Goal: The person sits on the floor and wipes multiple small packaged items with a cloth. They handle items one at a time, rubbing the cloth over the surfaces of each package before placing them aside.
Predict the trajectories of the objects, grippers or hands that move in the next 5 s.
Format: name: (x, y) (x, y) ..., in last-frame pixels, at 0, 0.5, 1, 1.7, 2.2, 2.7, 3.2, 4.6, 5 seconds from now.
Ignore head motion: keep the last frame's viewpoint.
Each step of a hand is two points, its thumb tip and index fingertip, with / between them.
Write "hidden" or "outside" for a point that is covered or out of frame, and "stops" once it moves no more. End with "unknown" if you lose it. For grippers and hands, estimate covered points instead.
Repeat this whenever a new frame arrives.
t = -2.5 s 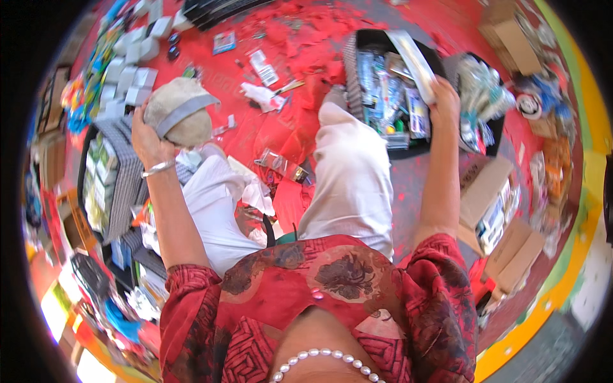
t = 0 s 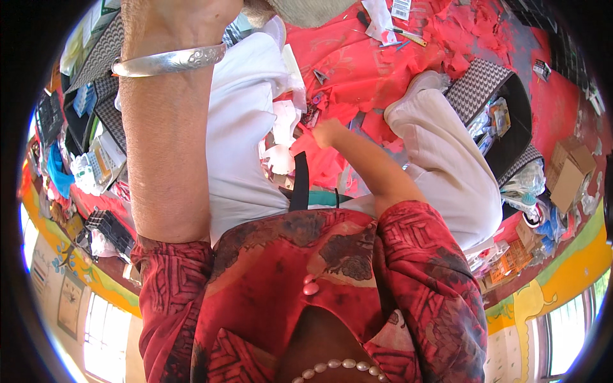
beige wiping cloth: hidden hidden hidden outside (392, 42) (413, 52) (418, 47) (522, 21) (563, 59)
black and purple eyeglasses: (311, 116) (310, 115) (344, 88) outside outside outside outside (411, 10) outside
right hand: (321, 143)/(320, 139) (321, 110)/(320, 107) (352, 84)/(355, 89) outside (485, 14)/(492, 15) (520, 34)/(501, 26) (560, 70)/(547, 65) unknown

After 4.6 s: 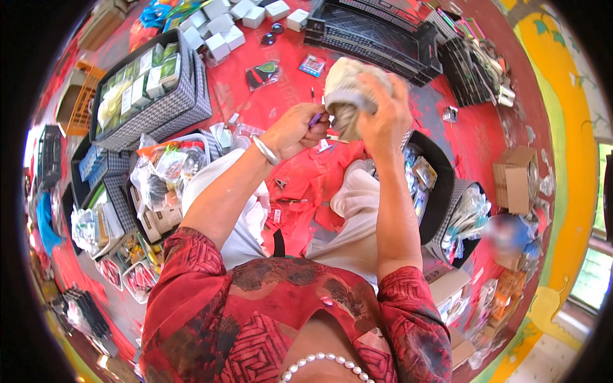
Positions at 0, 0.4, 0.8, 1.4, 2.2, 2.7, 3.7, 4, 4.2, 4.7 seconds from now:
beige wiping cloth: (352, 96) (382, 96) (302, 101) (369, 95) (366, 107) (357, 108) (360, 109) (367, 105) (322, 118) (237, 83)
black and purple eyeglasses: (317, 119) (317, 102) (317, 105) (315, 110) (316, 115) hidden hidden hidden hidden hidden
left hand: (326, 108)/(319, 121) (316, 95)/(316, 110) (293, 81)/(319, 82) (311, 97)/(320, 128) (327, 113)/(328, 137) (163, 205)/(170, 212) (179, 203)/(169, 189) (149, 160)/(148, 160) (292, 126)/(279, 87) (225, 62)/(230, 59)
right hand: (372, 105)/(368, 79) (399, 101)/(409, 81) (315, 134)/(311, 112) (385, 102)/(393, 82) (379, 96)/(384, 84) (372, 94)/(375, 82) (372, 97)/(377, 86) (377, 92)/(394, 77) (328, 107)/(330, 88) (308, 102)/(309, 102)

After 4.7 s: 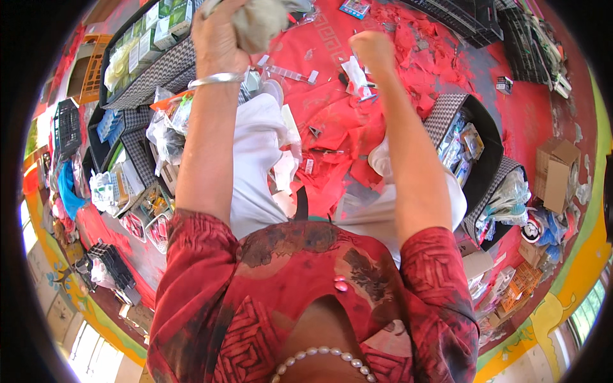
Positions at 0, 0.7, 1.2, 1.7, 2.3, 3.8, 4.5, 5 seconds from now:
beige wiping cloth: (257, 19) (220, 39) (232, 33) (232, 24) (337, 70) (448, 50) (459, 52) (473, 61)
translucent white clip hanger: (286, 73) (284, 75) (307, 62) (363, 51) (417, 2) (358, 24) (362, 29) (338, 10)
left hand: outside (190, 30)/(200, 23) (203, 21)/(211, 16) (184, 9)/outside (335, 18)/(369, 18) (320, 6)/(352, 21) (336, 9)/(353, 22) outside/(314, 2)
right hand: (351, 44)/(352, 44) (304, 89)/(305, 86) (327, 64)/(330, 63) (388, 58)/(378, 58) (444, 57)/(440, 45) (461, 59)/(474, 35) (456, 63)/(463, 44) (467, 59)/(486, 49)

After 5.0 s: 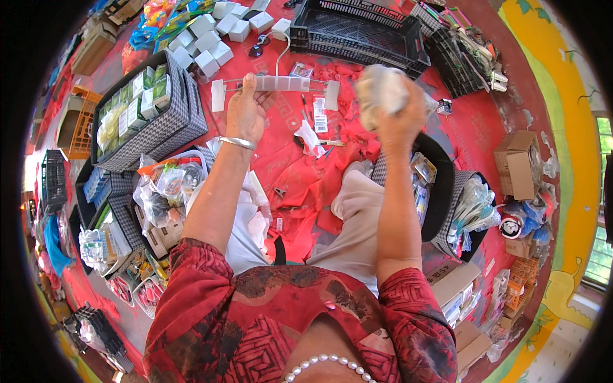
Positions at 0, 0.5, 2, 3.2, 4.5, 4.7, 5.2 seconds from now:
beige wiping cloth: (383, 96) (385, 106) (332, 101) (370, 114) (366, 111) (366, 106) (325, 103)
translucent white clip hanger: (278, 84) (269, 81) (287, 135) (290, 137) (314, 119) (313, 122) (309, 144)
left hand: (247, 74)/(261, 80) (234, 69)/(252, 75) (291, 94)/(307, 95) (287, 111)/(317, 113) (264, 91)/(315, 96) (301, 111)/(321, 107) (314, 117)/(319, 100)
right hand: (379, 96)/(391, 82) (391, 102)/(396, 85) (327, 103)/(332, 84) (371, 90)/(376, 88) (371, 94)/(371, 85) (373, 86)/(376, 80) (314, 95)/(327, 85)

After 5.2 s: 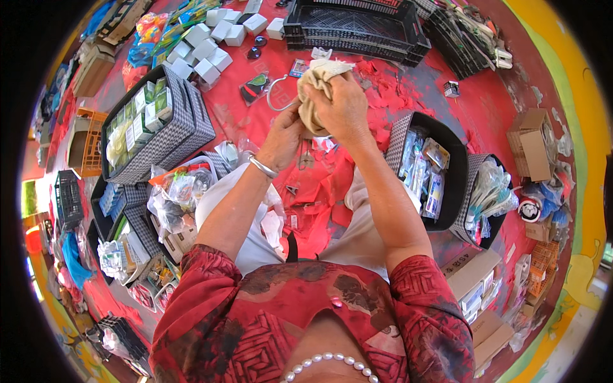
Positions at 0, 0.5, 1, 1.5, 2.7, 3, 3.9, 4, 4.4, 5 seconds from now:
beige wiping cloth: (318, 96) (310, 124) (347, 103) (306, 136) (374, 95) (347, 99) (351, 84) (355, 85) (360, 96) (346, 113)
translucent white clip hanger: (308, 139) (294, 92) (277, 103) (280, 95) (289, 116) (283, 114) (308, 110) (299, 117) (286, 129) (286, 138)
left hand: (310, 111)/(315, 94) (270, 110)/(294, 86) (262, 89)/(282, 85) (271, 88)/(292, 89) (282, 96)/(294, 100) (277, 97)/(287, 104) (309, 114)/(315, 102) (306, 116)/(315, 104) (304, 126)/(316, 110) (294, 131)/(317, 117)
right hand: (306, 89)/(318, 78) (297, 121)/(301, 111) (357, 72)/(353, 70) (293, 133)/(301, 124) (375, 76)/(382, 73) (365, 68)/(360, 67) (357, 73)/(364, 70) (359, 74)/(367, 72) (359, 90)/(360, 80) (351, 98)/(353, 84)

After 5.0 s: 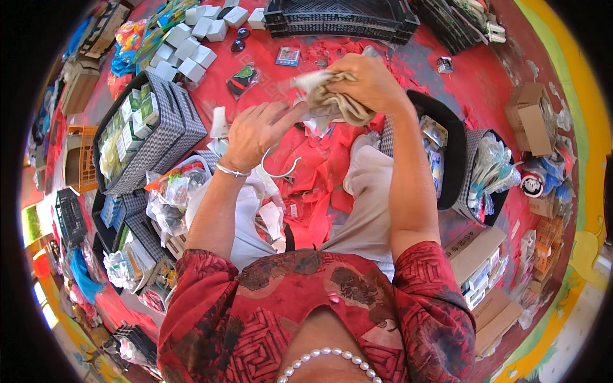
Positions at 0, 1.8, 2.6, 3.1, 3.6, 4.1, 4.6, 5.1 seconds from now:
beige wiping cloth: (333, 98) (346, 83) (335, 86) (361, 80) (306, 119) (353, 89) hidden hidden
translucent white clip hanger: (273, 129) (269, 106) (305, 83) (334, 44) (262, 69) (238, 99) (283, 140) (297, 130)
left hand: (281, 122)/(303, 105) (265, 91)/(276, 82) (277, 94)/(279, 79) (272, 101)/(276, 85) (232, 76)/(243, 64) (222, 73)/(247, 71) (283, 96)/(310, 107) (305, 124)/(300, 113)
right hand: (336, 82)/(338, 67) (381, 43)/(367, 48) (345, 65)/(340, 52) (400, 48)/(375, 41) (327, 76)/(303, 82) (373, 53)/(364, 56) (366, 33)/(369, 34) (345, 58)/(348, 55)

